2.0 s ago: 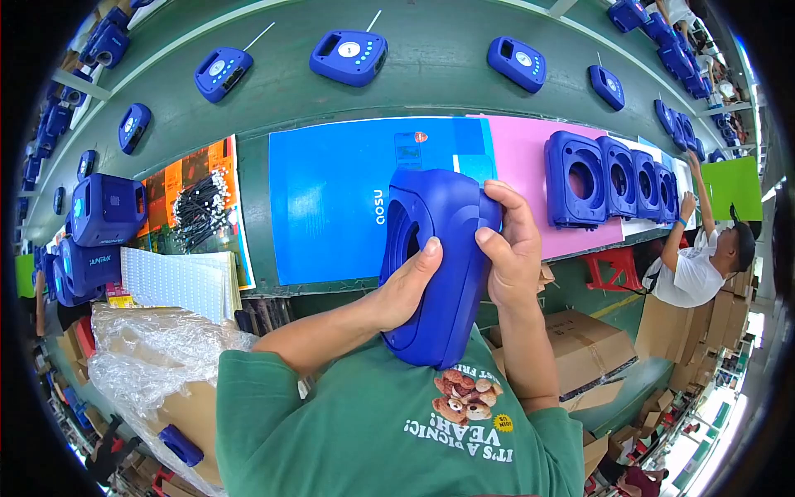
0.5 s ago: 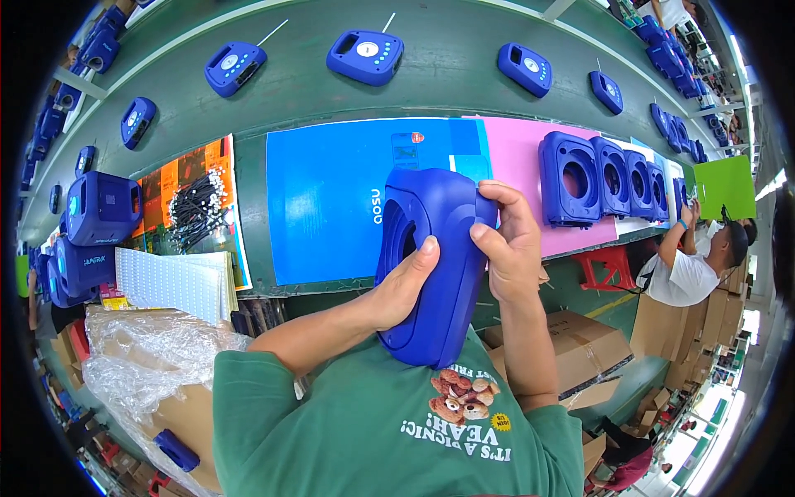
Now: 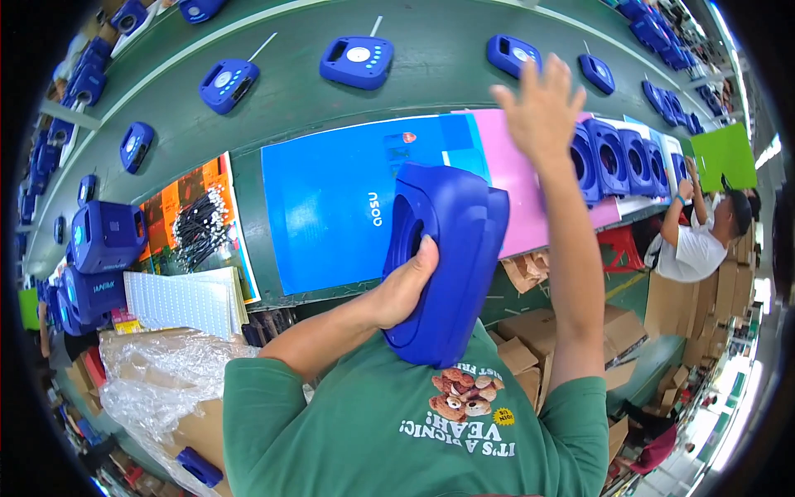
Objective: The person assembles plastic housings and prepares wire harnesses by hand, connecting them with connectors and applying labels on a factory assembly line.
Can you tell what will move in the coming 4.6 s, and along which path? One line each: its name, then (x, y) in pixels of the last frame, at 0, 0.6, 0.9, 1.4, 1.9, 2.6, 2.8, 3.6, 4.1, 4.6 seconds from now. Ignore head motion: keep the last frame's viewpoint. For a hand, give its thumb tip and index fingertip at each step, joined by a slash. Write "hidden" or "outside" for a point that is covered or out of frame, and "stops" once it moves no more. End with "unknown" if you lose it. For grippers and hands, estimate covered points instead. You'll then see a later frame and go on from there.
blue plastic speaker housing: (442, 261) (427, 253) (430, 255) (416, 277) (409, 276) (406, 276) (404, 275) stops
left hand: (426, 234)/(473, 243) (428, 250)/(440, 261) (442, 264)/(391, 266) (438, 245)/(427, 163) (406, 178)/(396, 181) (431, 221)/(418, 178) (427, 221)/(423, 177) (410, 225)/(422, 177) stops
right hand: (498, 84)/(530, 60) (446, 304)/(426, 251) (457, 305)/(437, 251) (455, 312)/(422, 270) (452, 318)/(422, 272) (438, 315)/(413, 262) (437, 310)/(410, 256) (433, 310)/(402, 263) stops

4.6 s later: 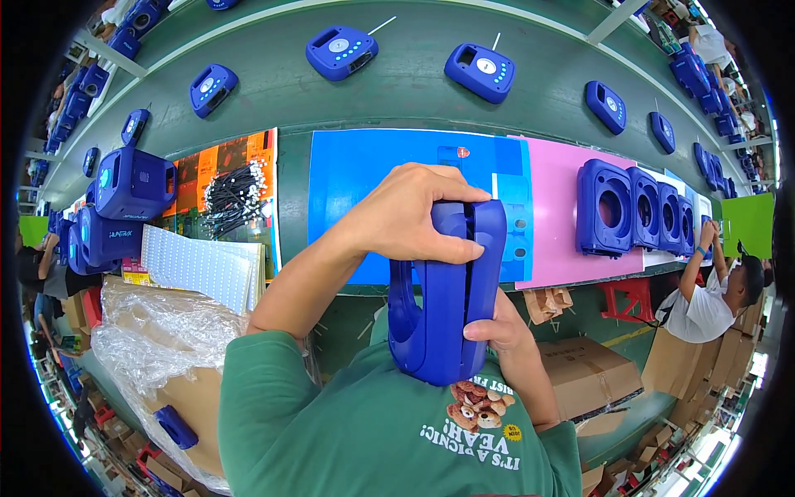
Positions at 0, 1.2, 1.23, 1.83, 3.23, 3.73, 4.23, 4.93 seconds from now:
blue plastic speaker housing: (445, 286) (475, 231) (476, 230) (480, 234) (475, 287) (483, 284) (490, 289) (488, 292)
left hand: (464, 242)/(482, 200) (469, 246)/(464, 196) (470, 246)/(466, 197) (480, 259)/(474, 212) (453, 276)/(476, 244) (457, 277)/(484, 240) (465, 279)/(486, 241) (463, 281)/(482, 241)
right hand: (468, 331)/(446, 277) (478, 238)/(464, 227) (480, 237)/(467, 226) (501, 235)/(487, 218) (555, 144)/(592, 119) (534, 256)/(548, 197) (552, 267)/(558, 215) (552, 268)/(563, 219)

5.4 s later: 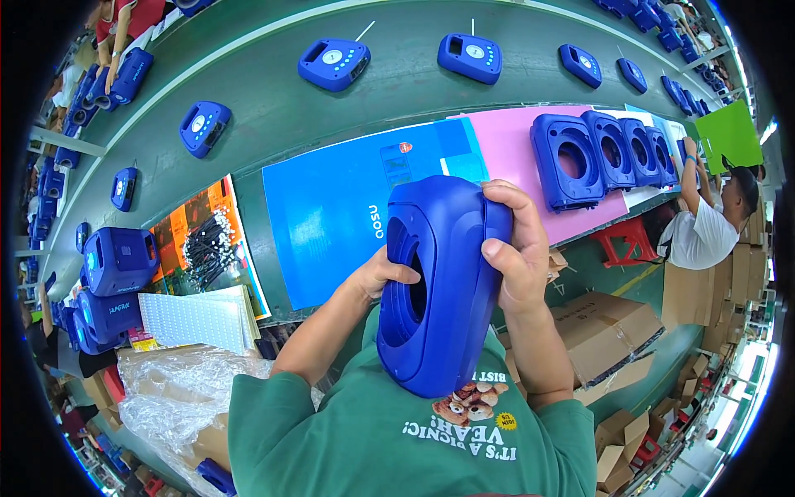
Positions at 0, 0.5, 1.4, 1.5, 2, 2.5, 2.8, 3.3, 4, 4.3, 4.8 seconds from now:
blue plastic speaker housing: (442, 283) (442, 283) (435, 280) (431, 280) (425, 283) (435, 280) (426, 274) (413, 271) (416, 269) (420, 268) (422, 273)
left hand: (416, 279)/(438, 234) (415, 279)/(436, 239) (420, 267)/(442, 240) (422, 256)/(442, 237) (432, 248)/(447, 223) (408, 259)/(419, 215) (390, 279)/(399, 229) (381, 279)/(387, 230) (385, 278)/(389, 226) (386, 277)/(390, 224) (391, 279)/(397, 229)
right hand: (487, 251)/(489, 191) (489, 251)/(488, 194) (487, 227)/(475, 187) (474, 232)/(466, 187) (450, 236)/(452, 191) (476, 257)/(494, 192) (497, 270)/(509, 199) (489, 264)/(499, 193) (491, 254)/(498, 193) stops

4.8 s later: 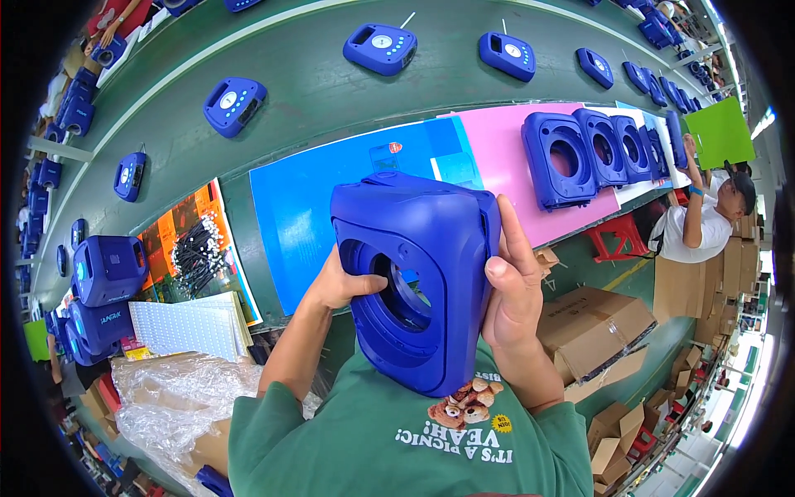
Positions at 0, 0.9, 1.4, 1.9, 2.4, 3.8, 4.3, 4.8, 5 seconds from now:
blue plastic speaker housing: (416, 278) (411, 282) (406, 283) (409, 280) (406, 281) (408, 281) (430, 278) (477, 191) (501, 177)
left hand: (384, 284)/(389, 233) (383, 282)/(393, 244) (381, 282)/(389, 238) (382, 282)/(392, 239) (381, 281)/(391, 240) (381, 282)/(393, 241) (401, 274)/(409, 239) (443, 189)/(425, 179) (469, 167)/(453, 159)

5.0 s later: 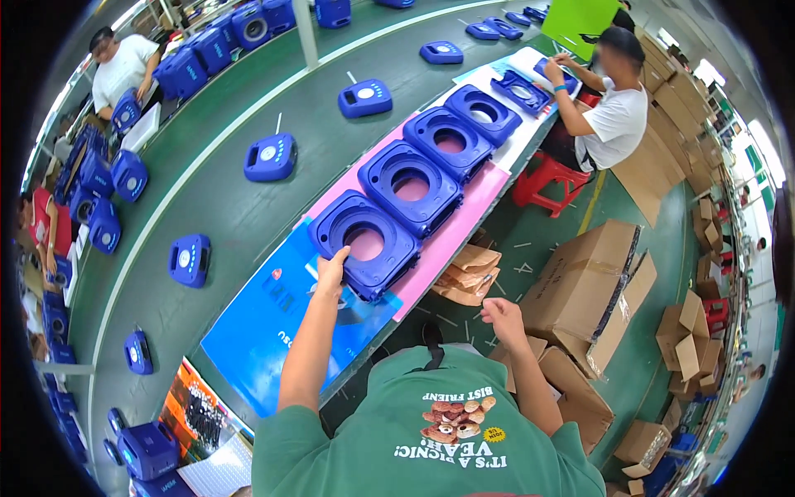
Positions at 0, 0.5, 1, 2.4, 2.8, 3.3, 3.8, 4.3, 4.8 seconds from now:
blue plastic speaker housing: (364, 244) (412, 192) (421, 190) stops
blue plastic speaker housing: outside outside outside outside outside outside (458, 457) (461, 331) (385, 248)
left hand: (346, 247)/(337, 245) (389, 210)/(390, 204) (368, 356)/(358, 348) outside outside outside (384, 436)/(451, 428) (411, 341)/(403, 280) (344, 250)/(370, 239)
right hand: (486, 300)/(483, 302) (490, 311)/(491, 306) (437, 319)/(435, 320) (399, 471)/(401, 463) outside outside (500, 403)/(461, 390) (495, 274)/(517, 231) (444, 365)/(441, 288)

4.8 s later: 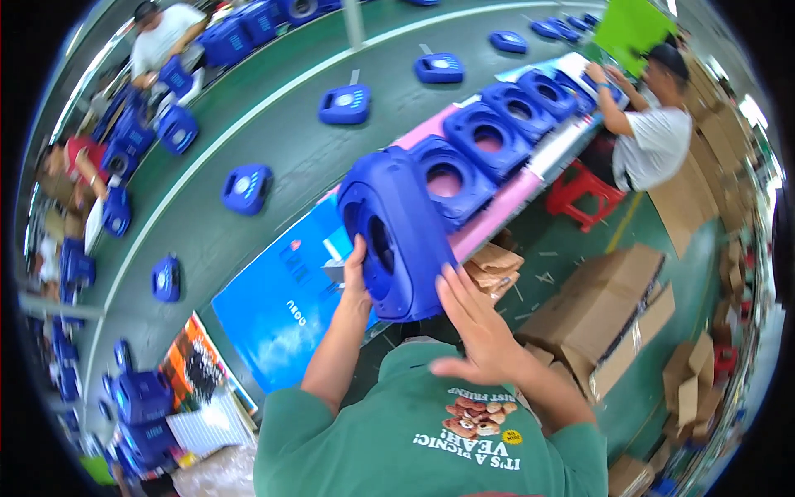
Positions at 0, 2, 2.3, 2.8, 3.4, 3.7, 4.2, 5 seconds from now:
blue plastic speaker housing: (395, 236) (398, 292) (388, 234) (398, 230) stops
white label sheet: (205, 430) (205, 430) (205, 430) (205, 430) (205, 430) (205, 430) (205, 430) (212, 402)
left hand: (360, 233)/(387, 225) (369, 278)/(398, 274) (362, 237)/(340, 235) (363, 246)/(348, 247) (311, 447)/(300, 445) (287, 459)/(283, 455) (261, 430)/(265, 430) (269, 451)/(268, 438)
right hand: (437, 363)/(447, 285) (462, 214)/(454, 204) (479, 278)/(476, 270) (464, 311)/(448, 296) outside unknown

